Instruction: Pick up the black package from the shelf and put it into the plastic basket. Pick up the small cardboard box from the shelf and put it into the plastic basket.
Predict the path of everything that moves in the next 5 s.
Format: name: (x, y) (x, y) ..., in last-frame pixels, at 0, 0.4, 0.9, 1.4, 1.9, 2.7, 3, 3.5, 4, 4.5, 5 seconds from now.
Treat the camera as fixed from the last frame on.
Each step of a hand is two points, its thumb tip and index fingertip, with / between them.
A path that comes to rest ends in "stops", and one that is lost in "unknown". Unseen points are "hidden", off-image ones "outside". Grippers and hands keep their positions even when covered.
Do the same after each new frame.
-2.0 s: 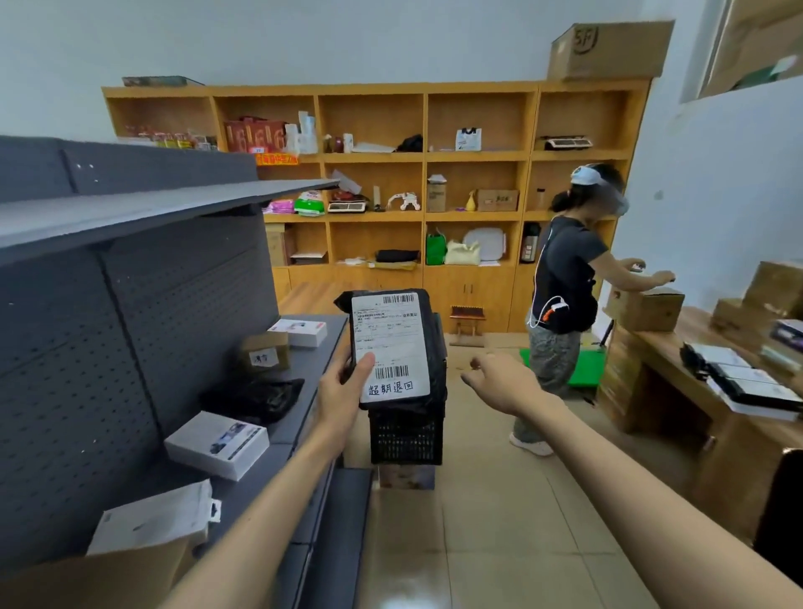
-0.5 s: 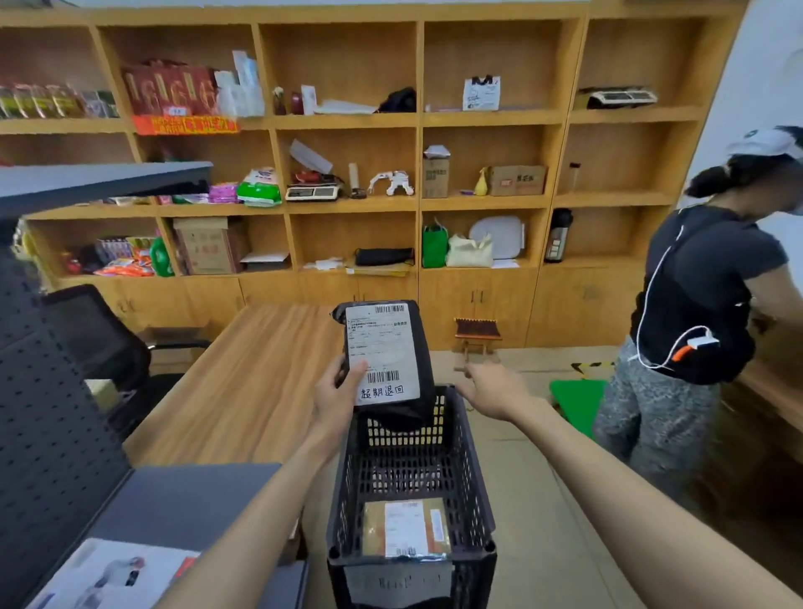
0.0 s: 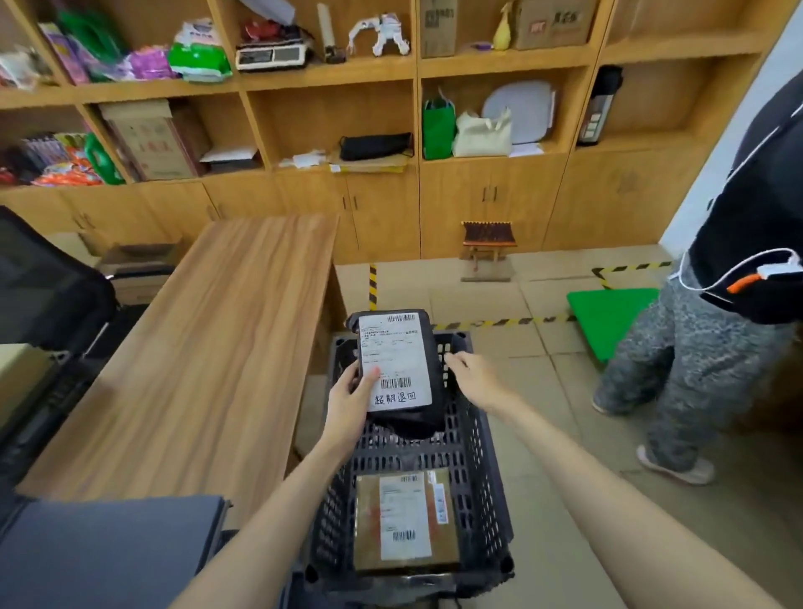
black package with handwritten label: (398, 370) (395, 392) (381, 423) (381, 428) (378, 409) hidden hidden hidden hidden hidden hidden
left hand: (379, 372)/(379, 362) (384, 393)/(382, 393) (368, 432)/(365, 423) (370, 437)/(360, 427) (351, 358)/(350, 364) outside unknown
right hand: (444, 356)/(441, 373) (413, 399)/(414, 388) (397, 425)/(402, 419) (399, 430)/(404, 431) (383, 354)/(397, 360) outside unknown

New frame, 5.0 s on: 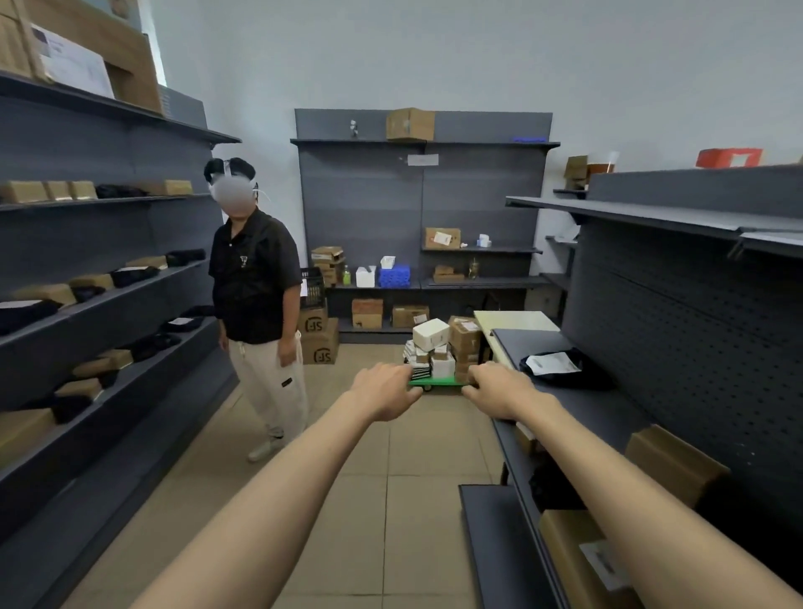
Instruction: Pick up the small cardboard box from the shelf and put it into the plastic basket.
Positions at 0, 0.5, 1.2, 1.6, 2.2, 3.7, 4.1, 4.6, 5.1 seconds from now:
left hand: (422, 386)/(407, 376) (418, 321)/(412, 317) (455, 284)/(450, 285) (503, 284)/(505, 283) (538, 317)/(547, 318) (535, 347)/(549, 342) (536, 345)/(546, 345) (569, 328)/(583, 329) (599, 364)/(614, 367)
right hand: (464, 384)/(471, 383) (448, 322)/(456, 325) (470, 289)/(475, 290) (517, 290)/(524, 295) (556, 334)/(566, 343) (553, 363)/(563, 362) (549, 363)/(562, 373) (574, 336)/(586, 345) (622, 390)/(636, 407)

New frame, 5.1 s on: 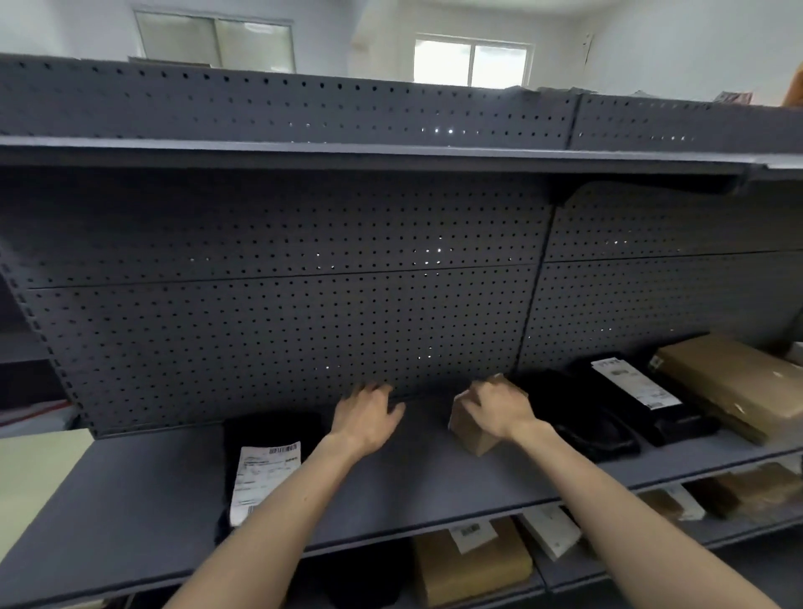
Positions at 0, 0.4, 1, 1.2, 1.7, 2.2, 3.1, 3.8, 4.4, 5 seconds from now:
small cardboard box: (473, 424) (499, 410) (488, 409) (491, 420) (486, 433) (482, 432) (487, 329) (549, 336) outside outside
left hand: (403, 400)/(390, 387) (469, 407)/(448, 400) (455, 414)/(445, 404) (440, 418)/(443, 420) (453, 426)/(454, 434) (465, 437)/(452, 432) (461, 347)/(450, 324) (516, 352)/(513, 335) outside outside
right hand: (466, 397)/(476, 397) (517, 394)/(523, 385) (501, 409)/(506, 401) (506, 406)/(511, 412) (499, 413)/(500, 422) (488, 417)/(483, 423) (491, 335)/(484, 317) (575, 356)/(566, 361) outside outside

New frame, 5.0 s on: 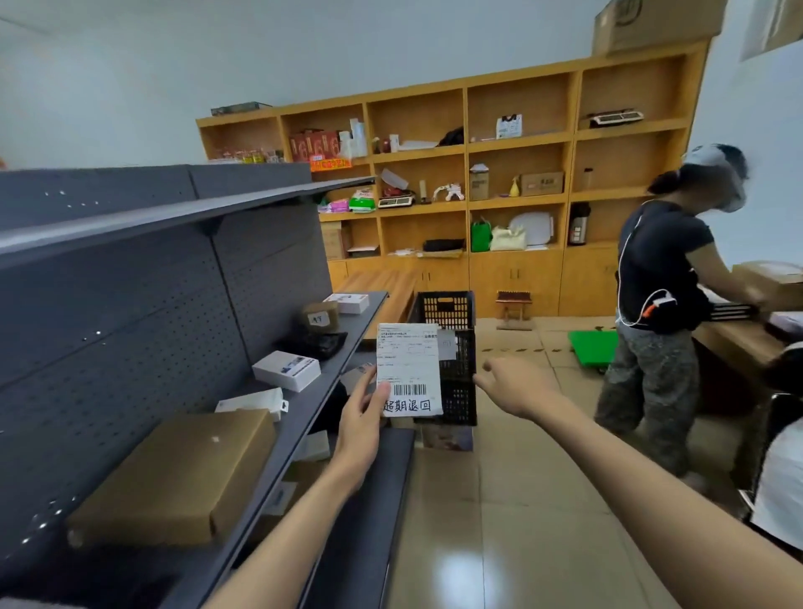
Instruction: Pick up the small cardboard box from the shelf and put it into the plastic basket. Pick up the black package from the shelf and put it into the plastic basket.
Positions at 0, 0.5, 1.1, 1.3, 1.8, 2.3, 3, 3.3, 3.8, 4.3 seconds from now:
small cardboard box: (409, 370) (397, 290) (413, 259) (423, 250) (441, 237) (440, 260) (453, 324) (454, 321) (453, 288) hidden
left hand: (388, 385)/(382, 364) (388, 309)/(384, 301) (407, 278)/(405, 274) (417, 268)/(415, 265) (434, 252)/(432, 251) (436, 272)/(437, 272) (446, 328)/(446, 332) (449, 323)/(447, 329) (429, 271)/(427, 275) (363, 243)/(358, 249)
right hand: (473, 371)/(487, 375) (447, 305)/(458, 310) (447, 273)/(454, 278) (452, 271)/(457, 276) (453, 249)/(453, 258) (447, 271)/(446, 274) (459, 327)/(459, 329) (459, 324)/(459, 327) (440, 270)/(443, 272) (371, 242)/(373, 246)

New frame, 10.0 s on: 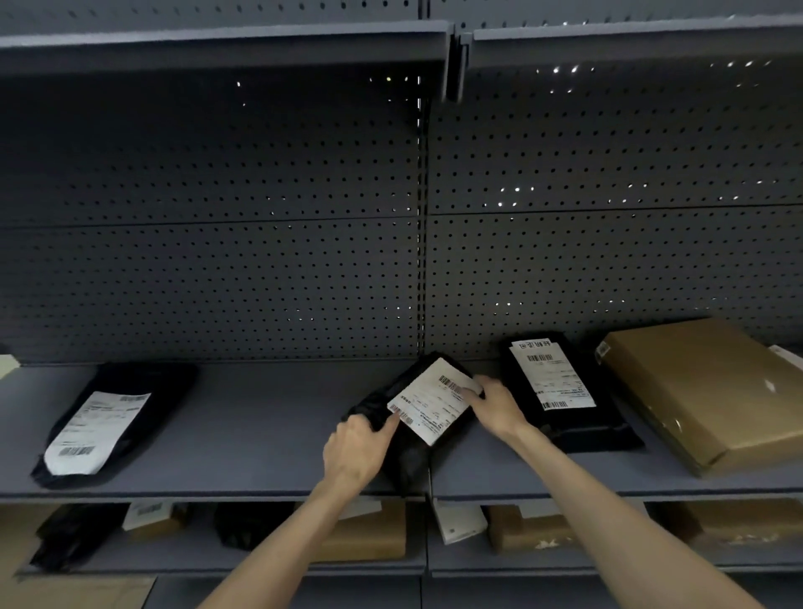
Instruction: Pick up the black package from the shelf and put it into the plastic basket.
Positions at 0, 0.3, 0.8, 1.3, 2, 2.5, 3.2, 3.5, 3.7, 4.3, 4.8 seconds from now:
black package with white label: (415, 412) (425, 406) (428, 406) (430, 418) (429, 317) (430, 274) (426, 280) (422, 316) (418, 356) (402, 405) (409, 405)
left hand: (398, 414)/(372, 448) (387, 407)/(366, 396) (388, 417)/(389, 442) (400, 418)/(412, 420) (397, 340)/(405, 319) (398, 300)/(404, 277) (395, 307)/(399, 283) (392, 333)/(402, 320) (390, 368)/(401, 359) (379, 418)/(385, 403) (397, 392)/(389, 363)
right hand: (463, 390)/(467, 387) (471, 417)/(482, 413) (462, 386)/(468, 371) (457, 422)/(456, 427) (462, 340)/(469, 330) (469, 297)/(464, 291) (465, 302)/(467, 294) (456, 330)/(462, 325) (452, 364)/(462, 358) (430, 422)/(434, 414) (448, 391)/(458, 382)

